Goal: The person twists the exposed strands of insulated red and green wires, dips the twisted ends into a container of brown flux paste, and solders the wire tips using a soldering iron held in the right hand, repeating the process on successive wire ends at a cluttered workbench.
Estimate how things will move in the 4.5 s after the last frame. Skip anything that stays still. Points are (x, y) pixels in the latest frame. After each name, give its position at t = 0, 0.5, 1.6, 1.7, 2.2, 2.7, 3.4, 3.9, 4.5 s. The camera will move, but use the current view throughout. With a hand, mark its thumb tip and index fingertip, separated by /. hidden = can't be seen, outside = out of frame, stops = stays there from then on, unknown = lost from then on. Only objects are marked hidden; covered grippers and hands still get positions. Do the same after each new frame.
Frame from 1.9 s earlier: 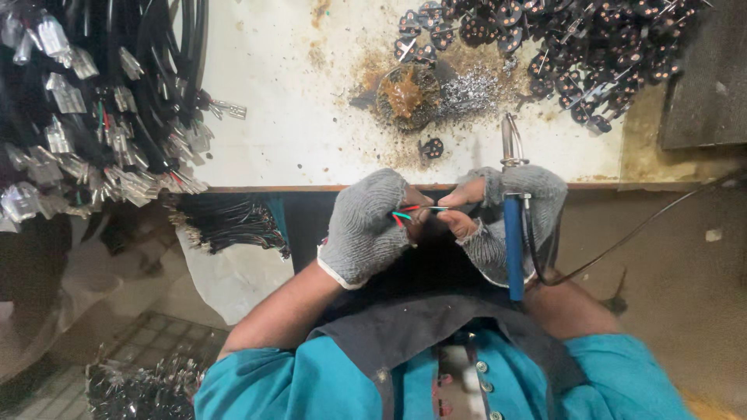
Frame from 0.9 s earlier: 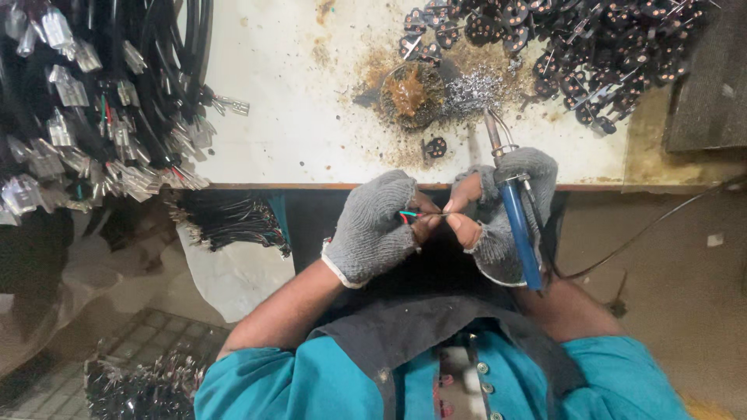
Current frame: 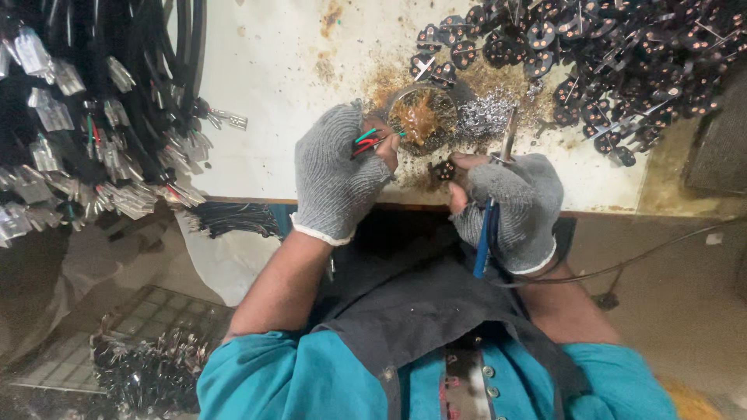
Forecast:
blue-handled soldering iron: (495, 196) (476, 203) (483, 248) (483, 250) (478, 247) (486, 246) (481, 246) (501, 205) (487, 192)
cable with red and green wire ends: (370, 140) (389, 199) (424, 194) (426, 196) (432, 195) (429, 195) (430, 193) (428, 194) (426, 198)
left hand: (394, 140)/(377, 138) (405, 199)/(398, 193) (418, 205)/(409, 186) (418, 204)/(408, 185) (424, 206)/(413, 183) (426, 208)/(415, 186) (428, 207)/(413, 183) (421, 204)/(413, 182) (420, 206)/(412, 183)
right hand: (453, 186)/(470, 183) (429, 197)/(445, 176) (458, 232)/(454, 223) (460, 235)/(455, 225) (449, 220)/(463, 249) (465, 243)/(466, 225) (455, 225)/(467, 246) (460, 199)/(474, 174) (443, 185)/(438, 171)

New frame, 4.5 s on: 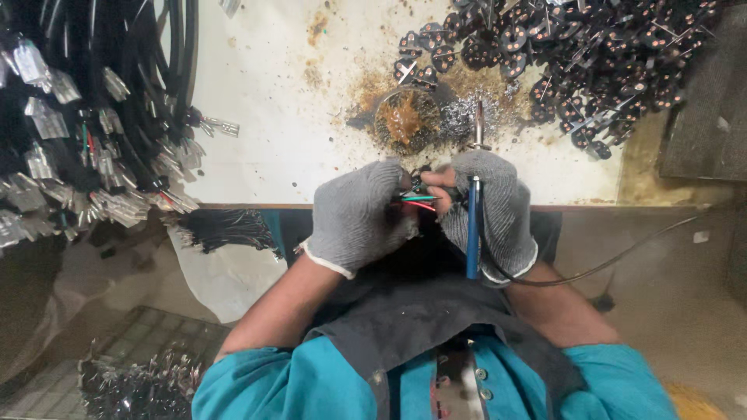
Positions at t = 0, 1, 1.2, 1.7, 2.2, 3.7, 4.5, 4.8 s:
blue-handled soldering iron: (475, 192) (500, 207) (494, 206) (496, 211) (490, 228) (485, 208) (465, 201) (464, 202)
cable with red and green wire ends: (417, 201) (417, 215) (410, 210) (415, 212) (404, 228) (383, 209) (410, 195) (413, 195)
round black contact disc: (421, 180) (423, 190) (423, 182) (428, 191) (410, 189) (410, 205) (421, 178) (423, 177)
left hand: (410, 209)/(402, 186) (401, 232)/(411, 205) (409, 220)/(416, 202) (411, 227)/(412, 205) (409, 226)/(403, 214) (396, 226)/(387, 220) (405, 208)/(397, 190) (407, 211)/(402, 188)
right hand: (432, 187)/(427, 175) (440, 211)/(447, 204) (430, 214)/(440, 196) (433, 207)/(440, 202) (421, 218)/(432, 211) (421, 214)/(435, 178) (430, 189)/(429, 175) (421, 191)/(431, 178)

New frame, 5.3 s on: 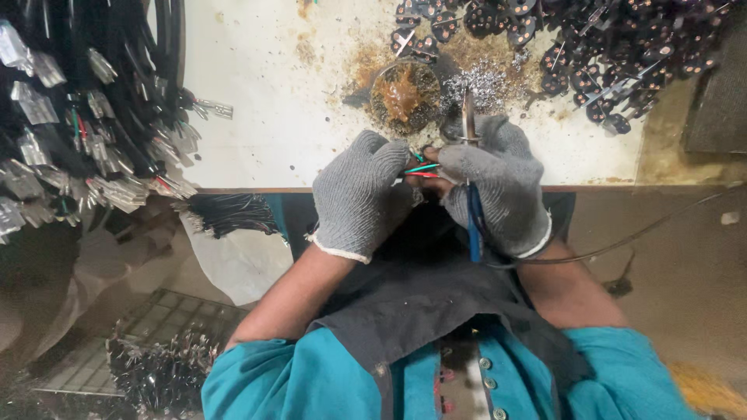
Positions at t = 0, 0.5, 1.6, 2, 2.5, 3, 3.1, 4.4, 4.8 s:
blue-handled soldering iron: (472, 184) (487, 232) (486, 234) (494, 233) (486, 238) (489, 234) (491, 233) (530, 176) (529, 165)
left hand: (410, 183)/(406, 162) (413, 186)/(410, 165) (416, 181)/(412, 169) (418, 182)/(413, 167) (426, 186)/(413, 170) (423, 180)/(412, 168) stops
right hand: (419, 174)/(438, 156) (455, 224)/(459, 209) (466, 227)/(462, 207) (470, 225)/(468, 207) (462, 223)/(478, 232) (463, 224)/(456, 210) (461, 224)/(459, 209) (469, 160)/(500, 154) (467, 153)/(497, 136)

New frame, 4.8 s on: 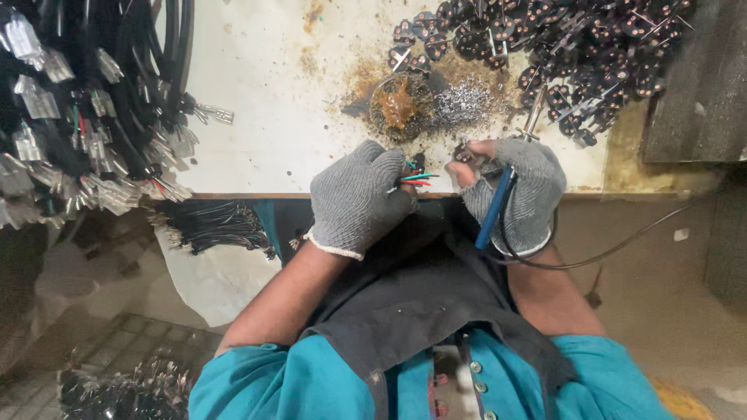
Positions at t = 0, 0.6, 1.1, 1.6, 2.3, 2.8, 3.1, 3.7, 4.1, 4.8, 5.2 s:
blue-handled soldering iron: (508, 177) (502, 176) (499, 188) (506, 179) (506, 179) (481, 163) (456, 195) (474, 188) (477, 159) (477, 181) (463, 192)
cable with red and green wire ends: (414, 180) (415, 181) (415, 180) (418, 179) (416, 179) (405, 184) (394, 195) (395, 182) (407, 174) (415, 181) (416, 178)
round black contact disc: (463, 153) (461, 161) (455, 172) (460, 166) (457, 174) (448, 142) (439, 162) (423, 145) (420, 161) stops
right hand: (450, 166)/(479, 151) (459, 162)/(473, 163) (459, 175)/(462, 165) (466, 170)/(471, 162) (459, 173)/(470, 169) (447, 149)/(454, 139) (430, 191)/(436, 174) (427, 185)/(445, 148) (426, 166)/(442, 150) (432, 182)/(438, 170) (433, 179)/(440, 183)

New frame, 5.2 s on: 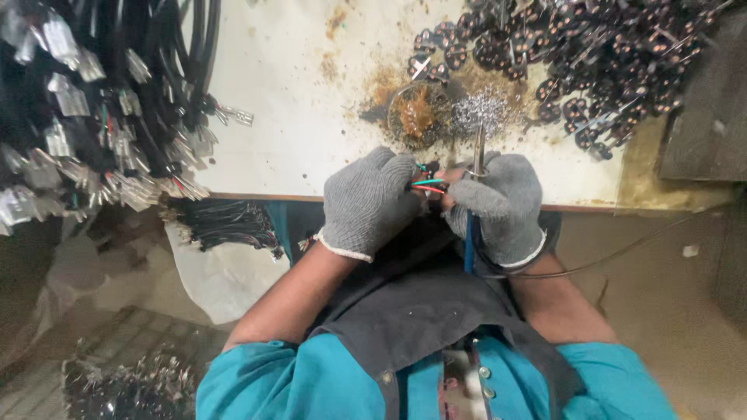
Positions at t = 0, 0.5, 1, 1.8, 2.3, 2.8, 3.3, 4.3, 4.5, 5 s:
blue-handled soldering iron: (474, 201) (476, 192) (490, 190) (482, 210) (502, 227) (490, 223) (496, 203) (507, 216) (503, 212) (492, 201)
cable with red and green wire ends: (427, 184) (424, 182) (410, 183) (417, 250) (431, 225) (415, 254) (422, 233) (409, 214) (406, 218) (354, 141)
round black contact disc: (421, 175) (422, 170) (430, 178) (421, 196) (396, 171) (427, 210) (384, 158) (402, 166) (394, 161) (332, 91)
left hand: (425, 194)/(407, 179) (420, 190)/(408, 175) (412, 190)/(409, 177) (404, 264)/(423, 238) (421, 241)/(429, 202) (411, 265)/(419, 243) (428, 228)/(426, 217) (420, 221)/(414, 215) (422, 225)/(415, 219) (378, 144)/(364, 143)
right hand: (445, 187)/(452, 191) (440, 192)/(445, 180) (437, 190)/(451, 158) (425, 217)/(438, 183) (431, 229)/(438, 212) (434, 235)/(454, 228) (445, 205)/(464, 198) (442, 218)/(447, 212) (439, 220)/(445, 214) (454, 180)/(472, 185)

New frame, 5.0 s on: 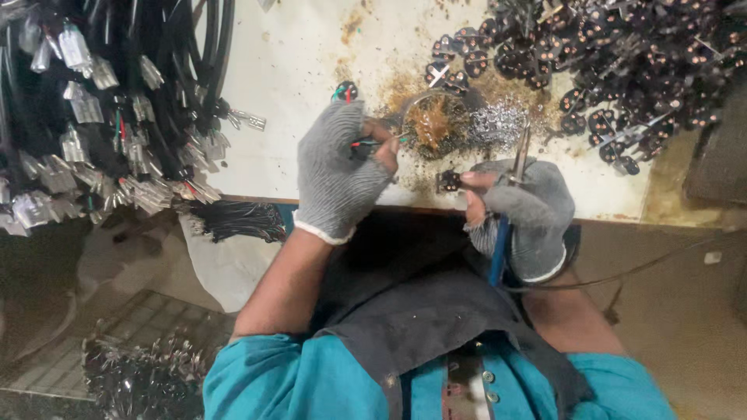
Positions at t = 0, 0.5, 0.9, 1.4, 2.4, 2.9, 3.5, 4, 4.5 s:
blue-handled soldering iron: (508, 210) (489, 214) (512, 220) (489, 259) (474, 263) (474, 262) (481, 261) (517, 259) (508, 210)
cable with red and green wire ends: (368, 144) (374, 152) (399, 213) (418, 206) (427, 212) (428, 209) (429, 210) (428, 204) (432, 204)
round black contact disc: (347, 92) (345, 91) (383, 149) (384, 142) (387, 145) stops
left hand: (391, 147)/(377, 146) (403, 150)/(385, 148) (413, 208)/(410, 204) (421, 210)/(422, 195) (431, 217)/(421, 195) (432, 207)/(421, 195) (431, 218)/(426, 192) (435, 200)/(426, 191) (432, 206)/(429, 187)
right hand: (468, 187)/(487, 193) (453, 200)/(465, 204) (455, 234)/(474, 198) (461, 245)/(469, 233) (455, 240)/(453, 251) (450, 250)/(463, 266) (468, 261)/(466, 244) (478, 251)/(489, 240) (465, 203)/(462, 190)

